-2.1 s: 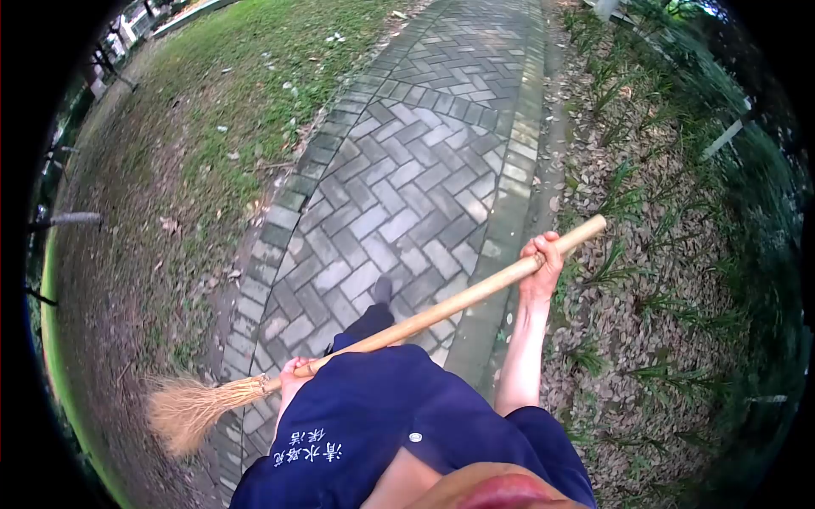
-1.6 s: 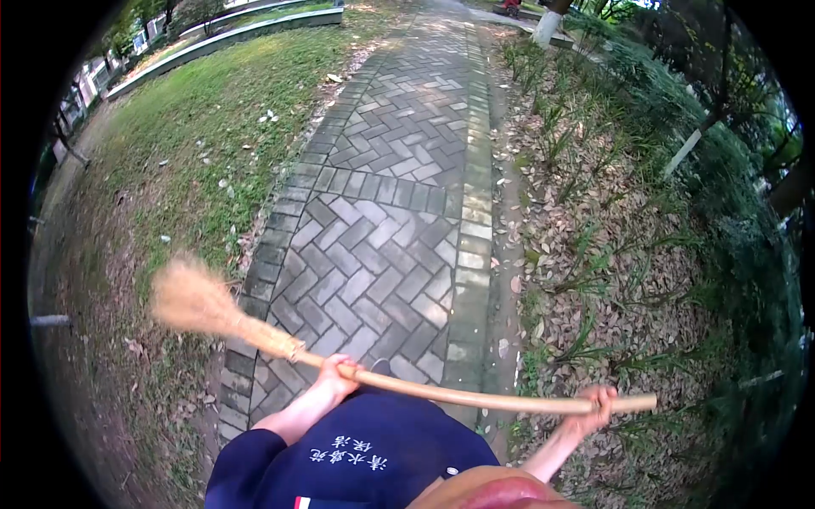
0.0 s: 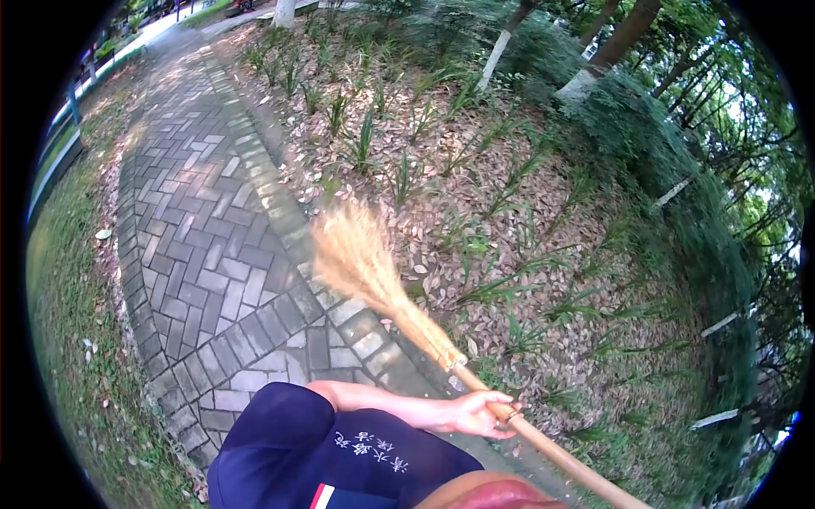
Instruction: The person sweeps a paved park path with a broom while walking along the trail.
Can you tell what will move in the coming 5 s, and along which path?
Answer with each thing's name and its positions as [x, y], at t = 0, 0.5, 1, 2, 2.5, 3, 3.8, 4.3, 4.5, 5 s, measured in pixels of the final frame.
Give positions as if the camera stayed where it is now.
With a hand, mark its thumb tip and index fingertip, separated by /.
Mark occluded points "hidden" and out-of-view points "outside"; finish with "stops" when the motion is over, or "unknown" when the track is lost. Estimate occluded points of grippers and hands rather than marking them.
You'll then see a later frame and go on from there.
straw broom with bamboo handle: [469, 379] [404, 347] [335, 306] [218, 139] [230, 78] [175, 101] [162, 72] [190, 46] [189, 46] [173, 50]

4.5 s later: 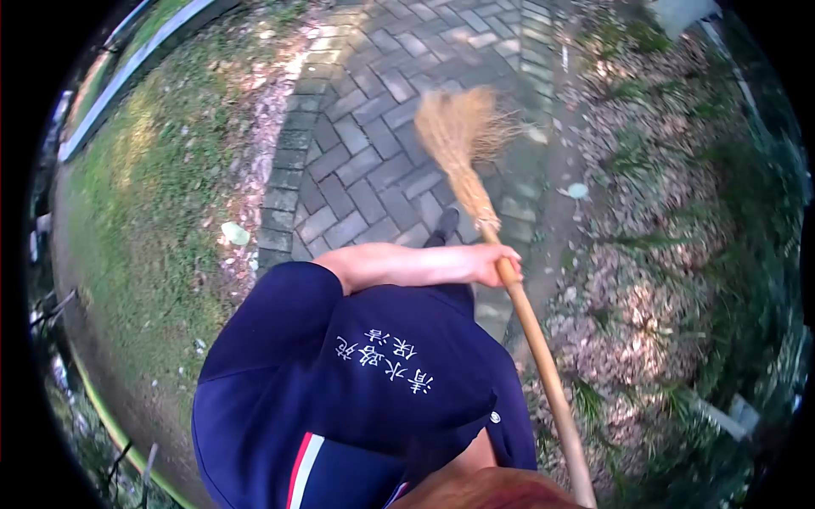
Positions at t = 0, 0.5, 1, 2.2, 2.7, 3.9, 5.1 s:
straw broom with bamboo handle: [500, 258] [436, 54] outside outside hidden hidden hidden
left hand: [520, 257]/[516, 258] [399, 62]/[394, 65] outside outside unknown
right hand: [645, 497]/[644, 498] [654, 134]/[658, 138] [708, 34]/[712, 37] unknown

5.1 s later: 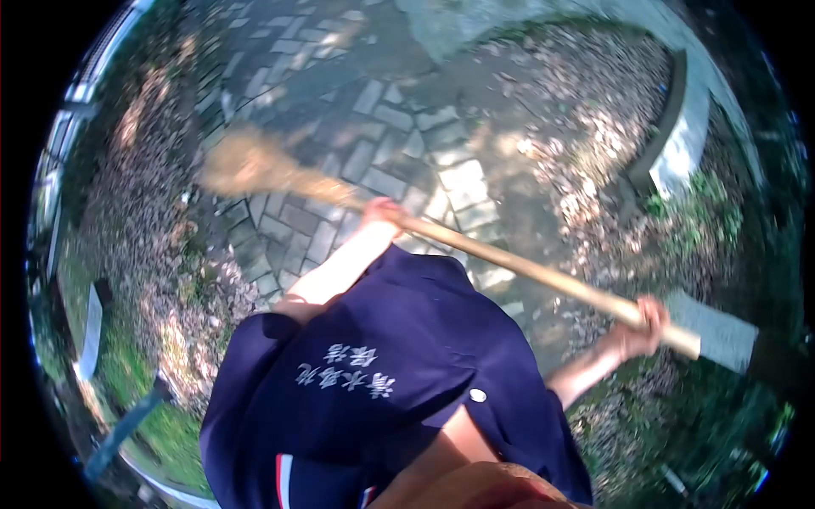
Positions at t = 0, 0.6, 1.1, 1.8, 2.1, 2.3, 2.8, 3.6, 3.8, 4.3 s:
straw broom with bamboo handle: [407, 223] [485, 54] outside outside outside outside outside hidden outside hidden
left hand: [383, 199]/[389, 203] [528, 90]/[522, 93] outside unknown
right hand: [654, 315]/[657, 312] [692, 206]/[692, 204] outside/[678, 6] unknown

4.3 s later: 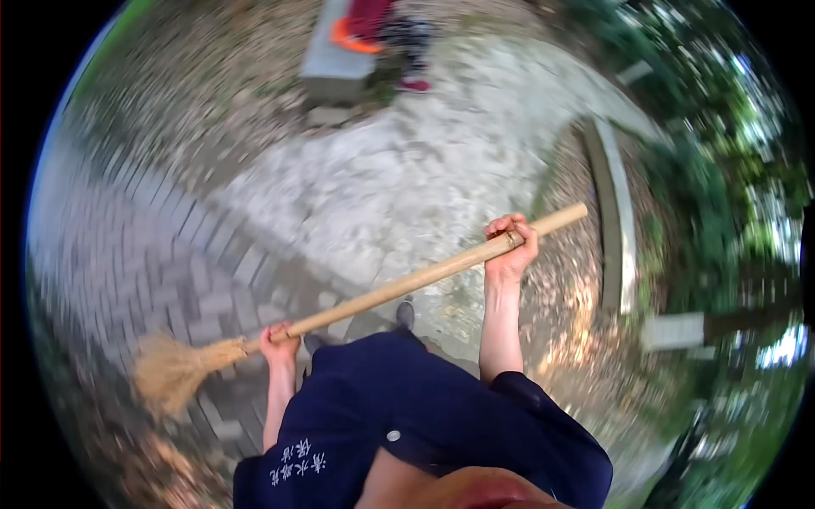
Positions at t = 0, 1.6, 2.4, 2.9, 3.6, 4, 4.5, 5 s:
straw broom with bamboo handle: [318, 321] hidden hidden hidden [596, 50] [614, 60] [615, 51] [606, 44]

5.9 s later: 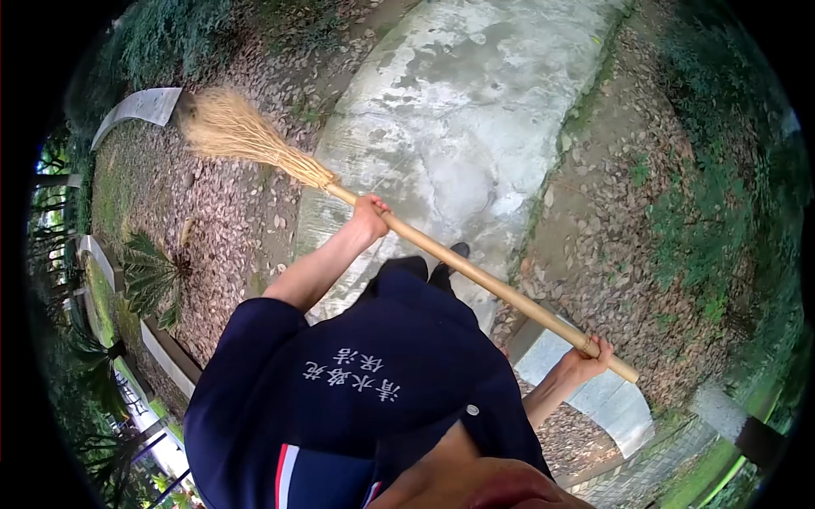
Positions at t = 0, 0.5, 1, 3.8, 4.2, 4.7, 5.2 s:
straw broom with bamboo handle: [382, 216] [532, 106] outside hidden hidden hidden hidden
left hand: [380, 195]/[376, 201] [540, 129]/[534, 131] [639, 27]/[633, 29] outside outside unknown
right hand: [606, 342]/[610, 345] [720, 343]/[718, 347] unknown

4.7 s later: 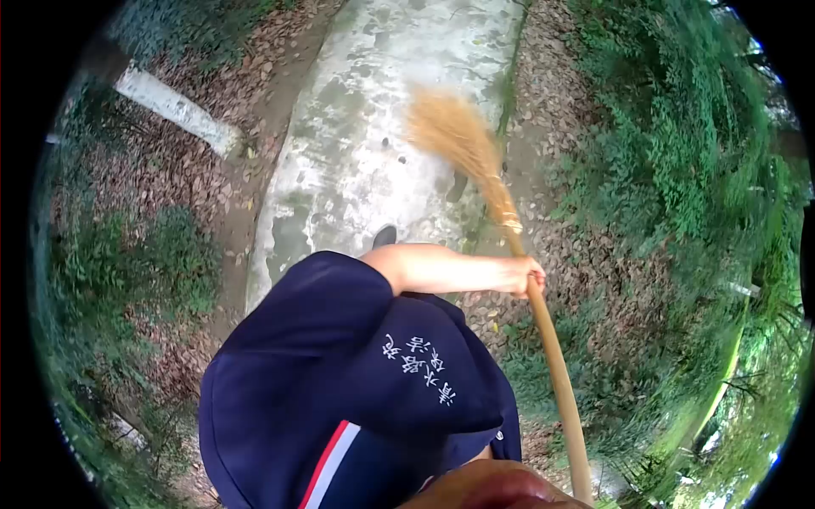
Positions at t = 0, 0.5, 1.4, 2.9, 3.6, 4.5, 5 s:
straw broom with bamboo handle: [525, 267] [553, 92] outside outside hidden outside outside
left hand: [544, 274]/[539, 275] [563, 113]/[559, 114] outside outside unknown
right hand: outside [726, 324]/[727, 324] outside outside unknown

